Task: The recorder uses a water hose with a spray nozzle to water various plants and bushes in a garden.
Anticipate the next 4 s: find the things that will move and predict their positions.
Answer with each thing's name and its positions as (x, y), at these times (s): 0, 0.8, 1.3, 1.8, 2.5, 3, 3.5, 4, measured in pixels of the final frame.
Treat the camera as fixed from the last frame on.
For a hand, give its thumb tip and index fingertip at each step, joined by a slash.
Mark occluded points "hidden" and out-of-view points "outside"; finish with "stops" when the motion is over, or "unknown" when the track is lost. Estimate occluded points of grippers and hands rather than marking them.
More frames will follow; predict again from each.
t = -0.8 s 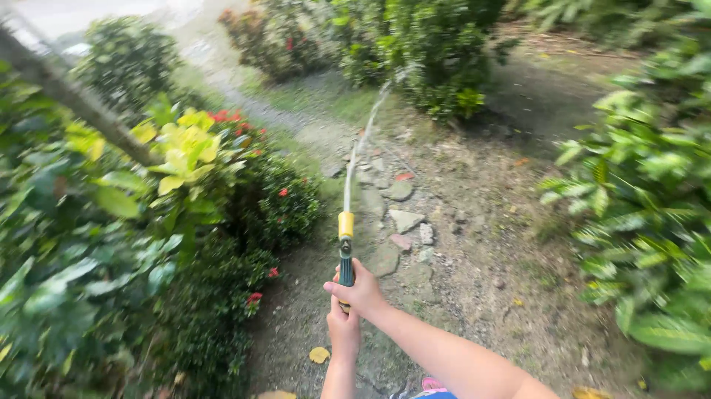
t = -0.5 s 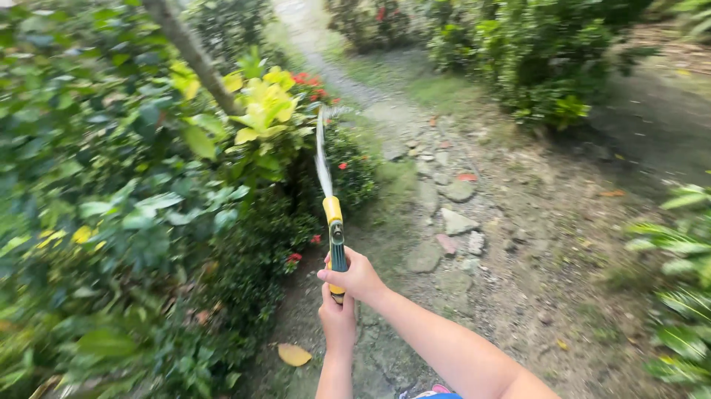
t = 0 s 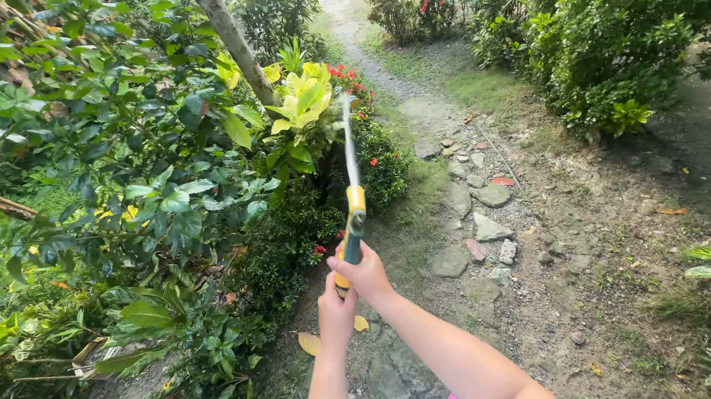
yellow and green hose spray nozzle: (353, 233) (308, 204) (366, 222) (375, 251) (398, 276) (342, 295) (304, 316) (250, 332)
left hand: (354, 285)/(344, 271) (325, 260)/(306, 242) (365, 276)/(355, 266) (377, 304)/(364, 290) (398, 325)/(384, 312) (359, 350)/(333, 331) (327, 371)/(300, 351) (283, 388)/(258, 368)
right hand: (331, 261)/(340, 252) (285, 242)/(302, 230) (343, 246)/(352, 244) (351, 281)/(363, 272) (381, 292)/(385, 291) (329, 343)/(335, 322) (287, 370)/(292, 346) outside/(235, 377)

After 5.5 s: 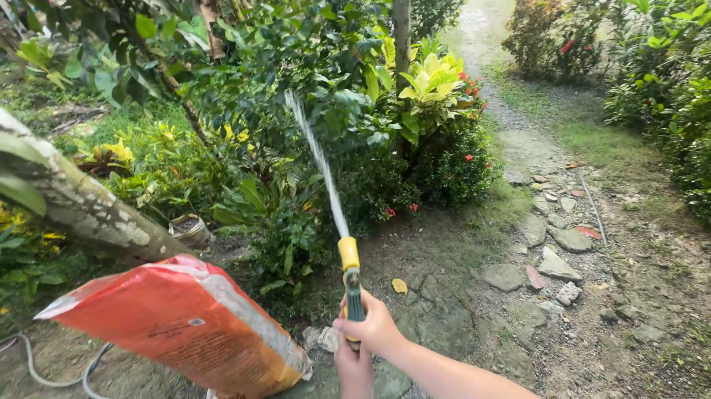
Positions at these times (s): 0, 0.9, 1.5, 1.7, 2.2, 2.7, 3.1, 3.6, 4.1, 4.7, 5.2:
yellow and green hose spray nozzle: (352, 287) (297, 344) (326, 329) (331, 306) (352, 263) (372, 273) (359, 301) (322, 318) (392, 277) (424, 246) (452, 195)
left hand: (367, 333)/(347, 313) (343, 379)/(332, 363) (358, 369)/(344, 352) (354, 356)/(338, 336) (358, 320)/(343, 299) (378, 336)/(362, 315) (372, 355)/(358, 341) (348, 363)/(332, 344) (388, 337)/(372, 314) (415, 300)/(401, 281) (437, 238)/(425, 224)
right hand: (337, 329)/(342, 311) outside/(306, 374) (315, 378)/(328, 356) (315, 357)/(327, 338) (329, 323)/(334, 293) (349, 317)/(358, 297) (342, 327)/(352, 324) (306, 378)/(316, 350) (364, 317)/(375, 301) (401, 274)/(405, 260) (428, 215)/(431, 210)

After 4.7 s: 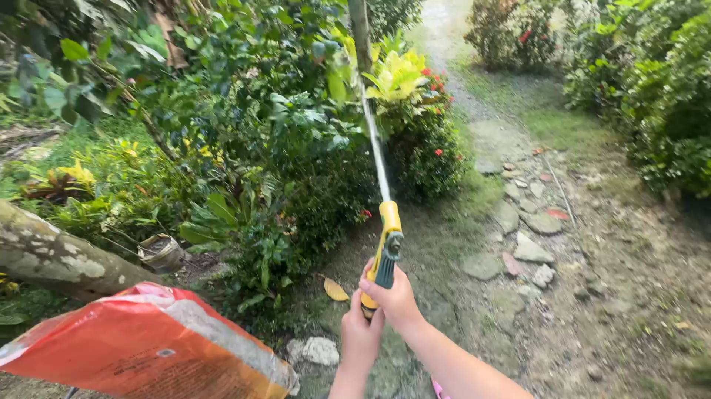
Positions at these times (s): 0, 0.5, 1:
yellow and green hose spray nozzle: (387, 250) (413, 194) (426, 186)
left hand: (382, 308)/(367, 288) (401, 240)/(388, 226) (417, 225)/(405, 215)
right hand: (363, 283)/(368, 267) (389, 217)/(393, 211) (407, 203)/(408, 200)

